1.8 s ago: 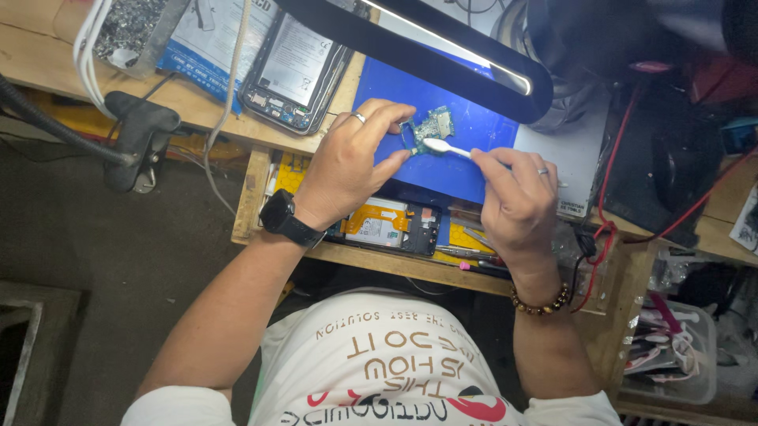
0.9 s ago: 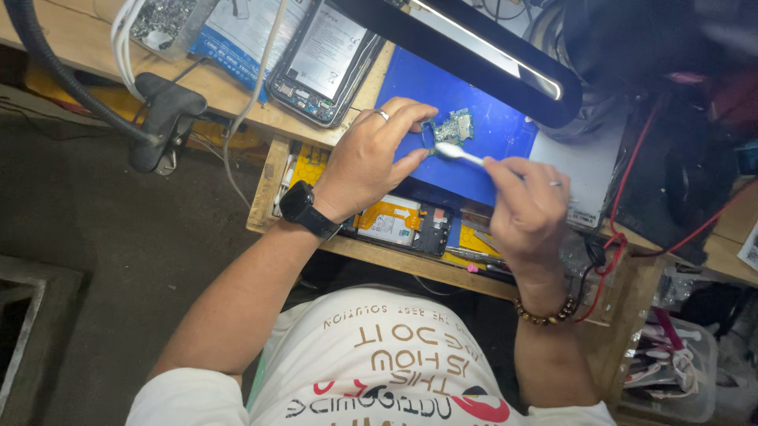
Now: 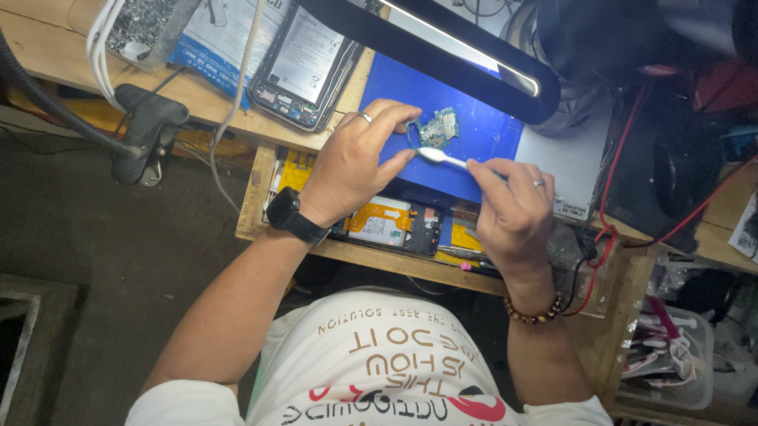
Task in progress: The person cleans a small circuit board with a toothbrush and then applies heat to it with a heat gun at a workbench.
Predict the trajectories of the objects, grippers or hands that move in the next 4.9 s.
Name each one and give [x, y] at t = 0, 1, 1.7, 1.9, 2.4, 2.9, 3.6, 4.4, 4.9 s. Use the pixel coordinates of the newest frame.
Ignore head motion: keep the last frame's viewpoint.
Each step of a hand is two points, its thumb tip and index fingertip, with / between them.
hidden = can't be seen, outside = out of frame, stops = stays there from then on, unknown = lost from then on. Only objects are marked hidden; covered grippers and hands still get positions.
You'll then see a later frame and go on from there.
small green circuit board: [437, 129] [437, 127] [434, 135] [435, 146] [436, 150] [437, 149] [433, 150] [431, 162] [428, 167]
white and green toothbrush: [478, 169] [486, 169] [517, 168] [511, 169] [503, 176] [508, 177] [510, 158] [504, 195] [470, 185]
left hand: [410, 155]/[418, 112] [411, 156]/[417, 112] [415, 170]/[422, 130] [420, 181]/[429, 146] [425, 177]/[432, 129] [425, 177]/[429, 128] [421, 178]/[426, 130] [425, 193]/[424, 147] [427, 198]/[417, 159]
right hand: [487, 180]/[473, 164] [493, 180]/[482, 165] [517, 177]/[516, 160] [511, 182]/[510, 163] [505, 186]/[499, 169] [510, 182]/[501, 169] [513, 169]/[508, 152] [501, 214]/[504, 185] [472, 204]/[465, 179]

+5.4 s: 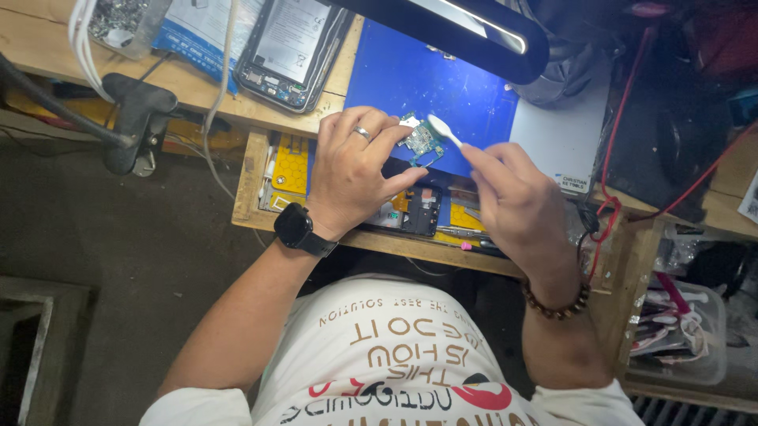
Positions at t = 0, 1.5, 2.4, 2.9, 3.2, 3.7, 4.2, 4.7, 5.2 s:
small green circuit board: [420, 141] [420, 137] [422, 94] [429, 92] [448, 100] [446, 96] [438, 92] stops
white and green toothbrush: [471, 156] [482, 168] [515, 237] [488, 236] [488, 233] [486, 227] [481, 114] [473, 112] [482, 110]
left hand: [420, 172]/[407, 131] [417, 171]/[404, 127] [400, 93]/[442, 56] [420, 121]/[417, 77] [426, 113]/[440, 68] [424, 104]/[430, 58] [414, 91]/[417, 54] stops
right hand: [477, 178]/[467, 152] [481, 182]/[469, 154] [520, 244]/[514, 233] [484, 244]/[490, 229] [486, 239]/[497, 218] [491, 230]/[489, 217] [485, 123]/[476, 101] [479, 120]/[473, 96] [491, 123]/[480, 99]

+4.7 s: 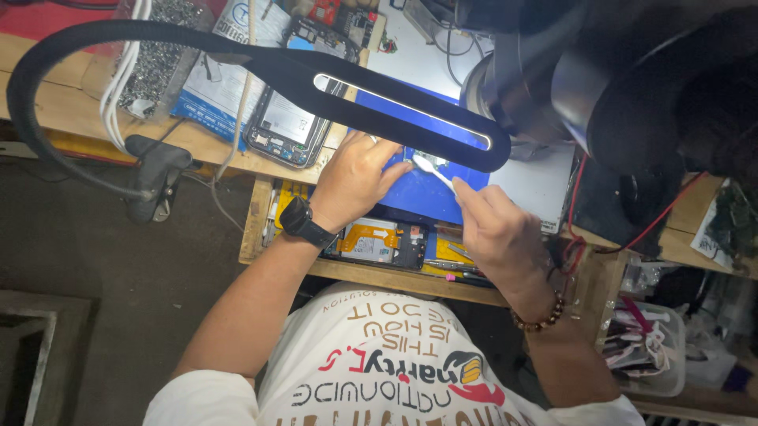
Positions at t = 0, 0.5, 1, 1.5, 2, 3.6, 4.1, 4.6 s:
white and green toothbrush: [457, 191] [464, 186] [480, 190] [464, 192] [452, 215] [485, 277] stops
right hand: [462, 197]/[458, 179] [473, 197]/[464, 178] [481, 195]/[479, 178] [472, 203]/[463, 187] [460, 222]/[454, 206] [484, 258]/[493, 250] [483, 267]/[493, 260] [481, 271]/[491, 265]

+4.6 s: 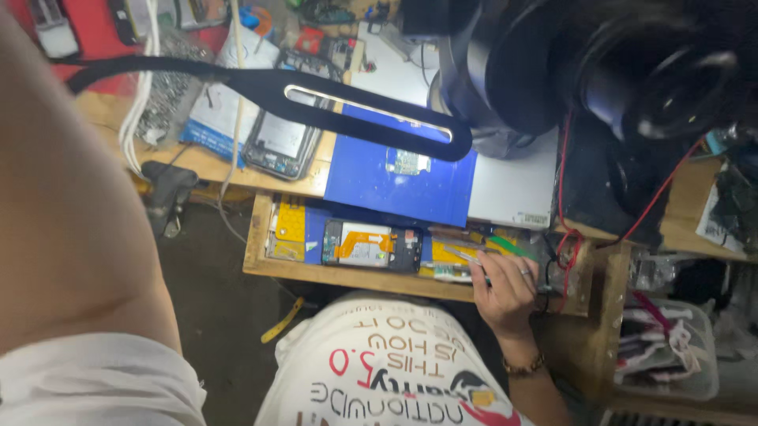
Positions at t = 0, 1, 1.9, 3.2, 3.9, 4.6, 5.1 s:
small green circuit board: [410, 163] [397, 166] [382, 182] stops
black heat gun: hidden [176, 197] [271, 171] [250, 181] [241, 180] [272, 179] [264, 171]
left hand: outside [225, 227]/[194, 171] [322, 195]/[290, 161] [307, 205]/[283, 172] [301, 206]/[278, 174] [319, 207]/[297, 176] [315, 205]/[289, 173]
right hand: [473, 262]/[481, 255] [407, 179]/[410, 149] [473, 236]/[481, 223] [455, 270]/[457, 264] [482, 295]/[480, 285] [462, 283]/[464, 275] [460, 273]/[463, 267]

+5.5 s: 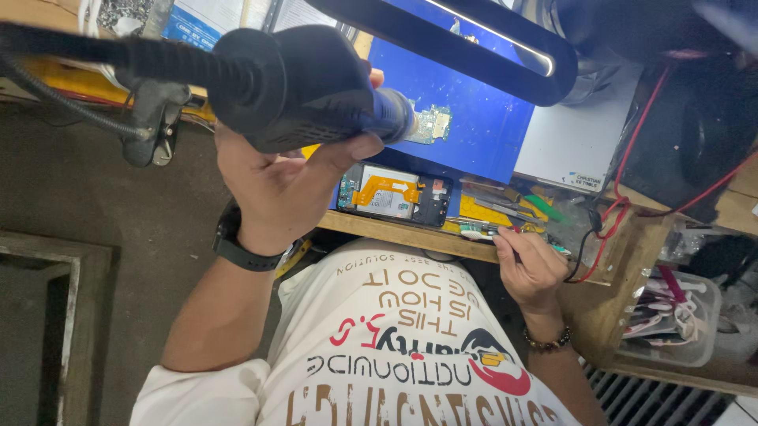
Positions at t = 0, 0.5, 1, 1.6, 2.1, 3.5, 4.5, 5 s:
black heat gun: [314, 95] [330, 92] [314, 81] [315, 79] [321, 80] [310, 73] [348, 88] [344, 96]
left hand: [378, 143]/[347, 80] [388, 142]/[368, 103] [376, 134]/[345, 65] [384, 130]/[364, 92] [388, 129]/[364, 92] [385, 127]/[364, 81] [406, 136]/[385, 82] [401, 142]/[370, 82]

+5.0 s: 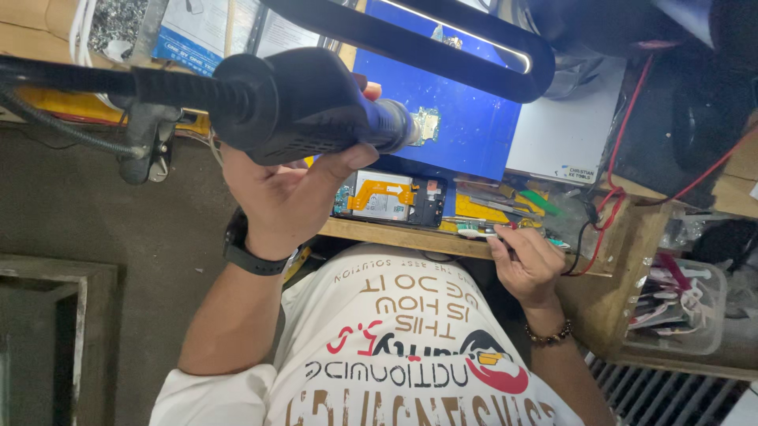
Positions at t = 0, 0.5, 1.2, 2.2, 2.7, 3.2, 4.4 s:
small green circuit board: [420, 125] [420, 125] [420, 125] [435, 110] [432, 116] [432, 117] [427, 122]
black heat gun: [310, 109] [301, 107] [294, 103] [290, 100] [282, 95] [289, 98] [293, 98]
left hand: [372, 151]/[335, 94] [368, 145]/[339, 97] [362, 147]/[335, 98] [365, 143]/[337, 100] [359, 136]/[328, 90] stops
right hand: [491, 235]/[499, 227] [490, 236]/[499, 228] [477, 192]/[484, 180] [445, 128]/[465, 96] [437, 139]/[463, 106] [436, 141]/[462, 109] [428, 155]/[463, 111]

